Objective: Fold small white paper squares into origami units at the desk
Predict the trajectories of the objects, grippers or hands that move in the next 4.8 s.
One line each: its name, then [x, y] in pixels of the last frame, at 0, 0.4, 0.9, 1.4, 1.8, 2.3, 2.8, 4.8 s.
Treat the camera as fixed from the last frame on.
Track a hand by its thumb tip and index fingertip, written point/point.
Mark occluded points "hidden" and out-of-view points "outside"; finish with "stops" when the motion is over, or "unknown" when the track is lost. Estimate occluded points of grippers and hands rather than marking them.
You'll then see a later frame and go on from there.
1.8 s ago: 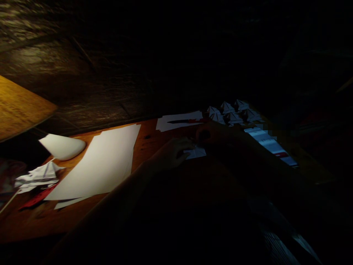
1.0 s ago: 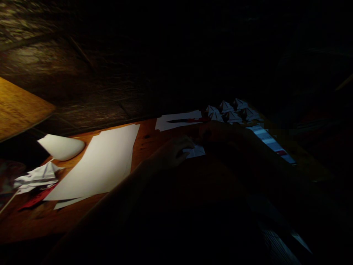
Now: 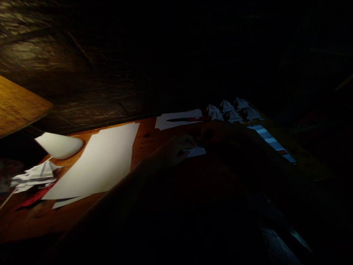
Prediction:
left hand: [189, 152]/[197, 150] [188, 153]/[198, 150] [188, 153]/[198, 149] [189, 152]/[196, 149] [188, 153]/[192, 152] [189, 153]/[191, 153] [186, 155]/[189, 154] [188, 154]/[191, 151]
right hand: [205, 143]/[202, 143] [202, 141]/[198, 142] [207, 139]/[200, 142] [211, 143]/[203, 145] [210, 147]/[207, 150] [210, 144]/[205, 146] unknown

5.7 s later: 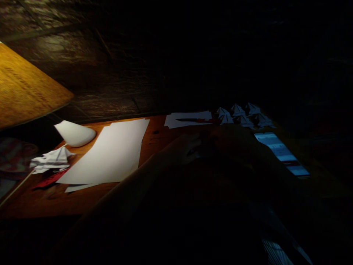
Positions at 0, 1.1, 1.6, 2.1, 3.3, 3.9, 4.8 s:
small folded white paper: hidden [207, 150] [206, 150] [207, 151] [199, 145] [198, 146] [203, 146]
left hand: [197, 154]/[199, 150] [211, 176]/[213, 158] unknown
right hand: [216, 142]/[210, 144] [207, 139]/[208, 138] [204, 138]/[208, 136] [207, 137]/[209, 135] [206, 140]/[204, 139] [208, 143]/[203, 141] [211, 138]/[207, 138]

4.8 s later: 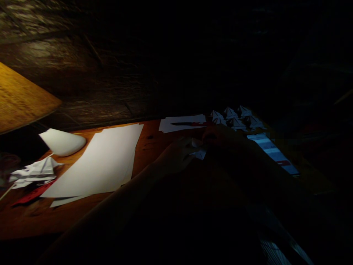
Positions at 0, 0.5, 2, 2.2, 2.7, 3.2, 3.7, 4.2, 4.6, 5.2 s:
left hand: [194, 156]/[202, 149] [193, 154]/[202, 149] [193, 154]/[198, 151] [193, 154]/[198, 151] [193, 154]/[197, 154] [192, 155]/[201, 147] [192, 155]/[201, 150] [192, 154]/[203, 146] [192, 155]/[202, 147] [192, 154]/[200, 148]
right hand: [206, 141]/[202, 142] [205, 141]/[202, 142] [203, 138]/[202, 140] [202, 138]/[202, 140] [202, 137]/[203, 140] [202, 138]/[203, 140] [201, 140]/[203, 141] [205, 133]/[205, 134] [204, 139]/[203, 140] [201, 142]/[202, 140]

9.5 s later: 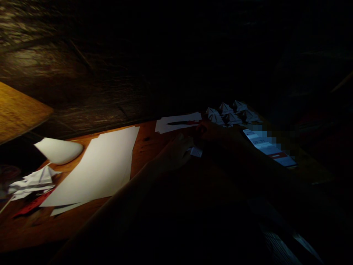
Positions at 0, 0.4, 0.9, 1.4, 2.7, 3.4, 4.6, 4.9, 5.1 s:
right hand: [201, 139]/[197, 132] [201, 138]/[197, 133] [200, 140]/[197, 132] [200, 138]/[196, 132] [196, 143]/[192, 142] [197, 143]/[193, 142] [198, 145]/[194, 147] stops

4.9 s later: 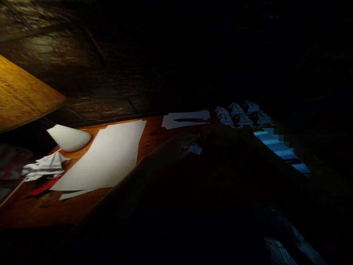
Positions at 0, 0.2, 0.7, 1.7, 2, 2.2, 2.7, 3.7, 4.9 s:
right hand: [207, 145]/[202, 146] [207, 144]/[201, 145] [208, 144]/[201, 146] [214, 142]/[205, 145] [213, 139]/[202, 142] [214, 143]/[203, 148] [219, 147]/[206, 150] [216, 144]/[205, 146] [215, 146]/[208, 147]

